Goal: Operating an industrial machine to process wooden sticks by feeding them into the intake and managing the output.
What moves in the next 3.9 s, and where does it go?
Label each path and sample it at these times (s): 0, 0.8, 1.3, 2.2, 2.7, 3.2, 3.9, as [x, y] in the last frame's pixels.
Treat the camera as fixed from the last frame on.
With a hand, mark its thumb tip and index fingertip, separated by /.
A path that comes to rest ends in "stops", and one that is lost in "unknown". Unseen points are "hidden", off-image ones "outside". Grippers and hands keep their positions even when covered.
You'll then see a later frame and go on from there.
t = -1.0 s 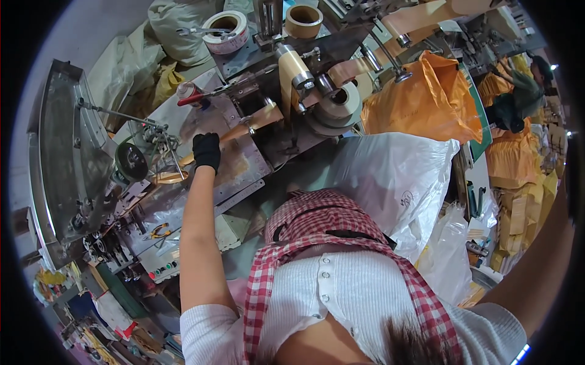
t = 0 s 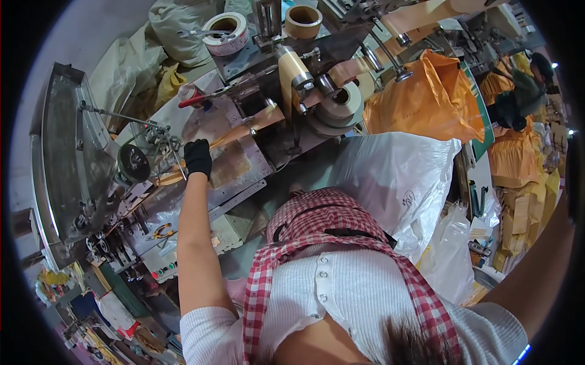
red-handled lever: [192, 101] [192, 101] [192, 101] [224, 83] [241, 74] [244, 70] [247, 71]

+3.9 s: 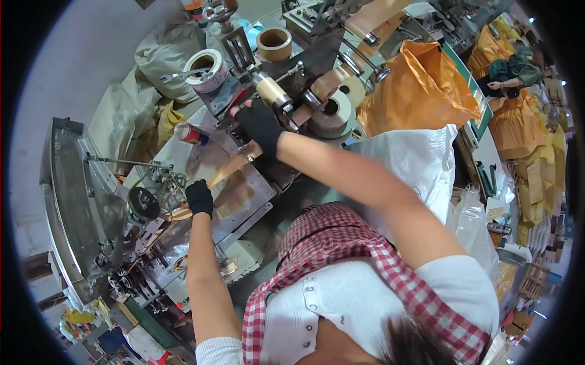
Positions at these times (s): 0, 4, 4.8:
brown paper strip: [225, 171] [253, 151] [227, 172]
red-handled lever: [237, 100] [187, 149] [207, 108]
right hand: [238, 104]/[243, 106] [178, 173]/[170, 171] [198, 110]/[197, 105]

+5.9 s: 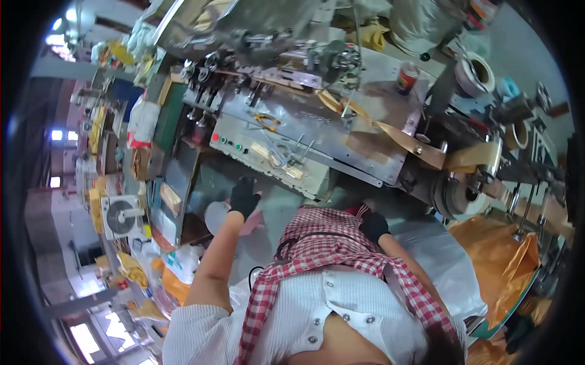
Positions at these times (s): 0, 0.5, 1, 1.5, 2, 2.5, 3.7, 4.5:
left hand: [259, 194]/[254, 179] [199, 182]/[197, 173] [167, 152]/[168, 148] [175, 81]/[178, 78] [199, 64]/[201, 63] [198, 65]/[200, 64] [157, 112]/[157, 109] [196, 66]/[199, 64]
right hand: [362, 222]/[363, 217] [330, 188]/[333, 183] [279, 193]/[284, 193] [243, 178]/[247, 180] [210, 186]/[214, 188] [210, 182]/[216, 183] [249, 155]/[253, 157] [221, 179]/[229, 180]

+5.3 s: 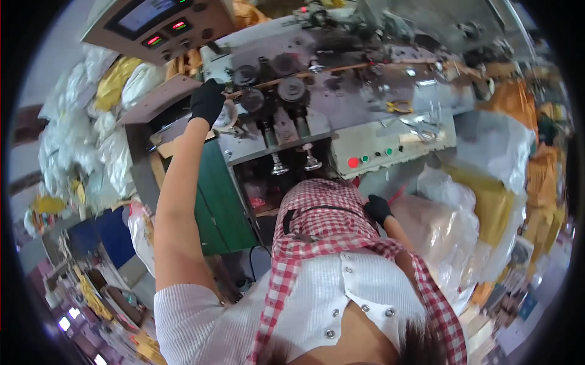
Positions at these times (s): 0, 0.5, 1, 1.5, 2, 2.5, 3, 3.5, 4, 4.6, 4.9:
left hand: [219, 91]/[219, 88] [233, 140]/[230, 141] [297, 205]/[295, 197] [305, 207]/[302, 198] [301, 190]/[297, 184] [303, 210]/[300, 201] [278, 220]/[275, 215] [294, 213]/[291, 211] [327, 238]/[327, 232] [311, 206]/[310, 205] [278, 212]/[275, 212]
right hand: [366, 202]/[368, 198] [379, 168]/[388, 153] [385, 165]/[384, 151] [385, 165]/[384, 151] [380, 167]/[384, 153] [333, 99]/[335, 89] [332, 90]/[333, 87] [321, 164]/[320, 154] [427, 205]/[436, 198] [335, 117]/[339, 112] [311, 79]/[310, 77]

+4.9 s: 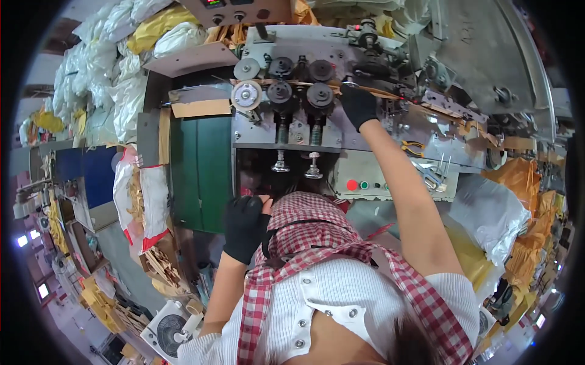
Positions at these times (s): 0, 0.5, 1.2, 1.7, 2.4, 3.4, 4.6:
brown paper strip: [484, 136] [484, 136] [484, 136] [484, 136] [384, 106] [373, 101] [313, 103]
flat wooden stick: hidden hidden hidden hidden hidden [345, 90] [358, 86]
left hand: [270, 203]/[267, 202] [219, 131]/[217, 124] [232, 85]/[236, 82] [181, 140]/[179, 136] [224, 185]/[220, 175] [255, 198]/[250, 189] [282, 103]/[281, 103]
right hand: [344, 95]/[344, 93] [358, 100]/[362, 94] [333, 170]/[334, 163] [334, 151]/[336, 148] [354, 102]/[359, 94] [359, 100]/[360, 92] [368, 104]/[371, 93]

